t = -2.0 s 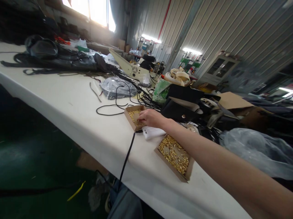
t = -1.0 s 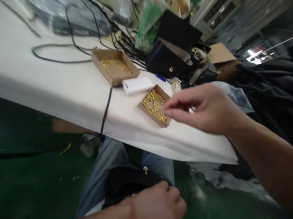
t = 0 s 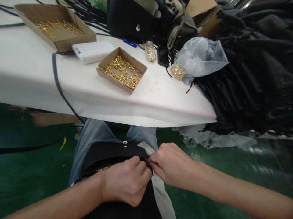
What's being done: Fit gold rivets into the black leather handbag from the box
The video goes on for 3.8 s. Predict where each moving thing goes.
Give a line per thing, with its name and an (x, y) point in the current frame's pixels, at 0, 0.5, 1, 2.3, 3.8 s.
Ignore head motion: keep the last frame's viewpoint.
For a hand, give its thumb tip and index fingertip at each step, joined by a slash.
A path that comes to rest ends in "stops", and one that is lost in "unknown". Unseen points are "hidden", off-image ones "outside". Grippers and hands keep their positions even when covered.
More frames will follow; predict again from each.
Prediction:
black leather handbag: (120, 179) (123, 179) (126, 181) (123, 185) (122, 187)
left hand: (147, 184)/(139, 185) (148, 175)/(143, 177) (153, 167)/(147, 170) (154, 162)/(145, 167) (154, 162)/(144, 167)
right hand: (154, 164)/(159, 171) (158, 159)/(161, 167) (158, 155)/(162, 163) (158, 155)/(163, 162) (159, 157)/(165, 164)

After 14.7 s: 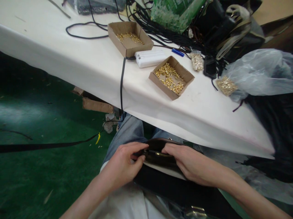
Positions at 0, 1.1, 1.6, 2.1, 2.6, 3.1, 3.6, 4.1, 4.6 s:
black leather handbag: (172, 179) (169, 178) (170, 181) (170, 185) (165, 181) (167, 181) (174, 170) (165, 170) (170, 171)
left hand: (144, 156)/(151, 149) (147, 158)/(145, 167) unknown
right hand: (176, 158)/(162, 161) (204, 177)/(189, 172) unknown

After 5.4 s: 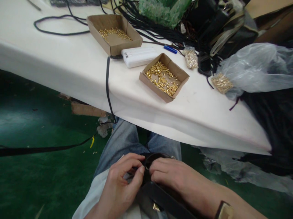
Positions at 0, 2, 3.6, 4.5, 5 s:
black leather handbag: (165, 193) (170, 178) hidden (179, 183) (173, 193)
left hand: (140, 166)/(144, 173) (136, 188)/(135, 154) unknown
right hand: (156, 187)/(156, 190) (150, 156)/(142, 148) (149, 122)/(144, 123) (163, 77)/(160, 81) (160, 160)/(156, 163)

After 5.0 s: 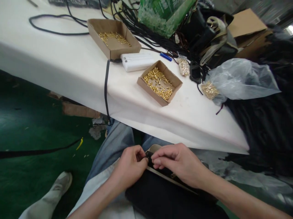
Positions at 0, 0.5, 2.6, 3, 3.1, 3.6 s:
black leather handbag: (167, 192) (169, 198) hidden (140, 191) (149, 199) (151, 205)
small gold rivet: (152, 159) (150, 159) hidden hidden hidden (147, 168)

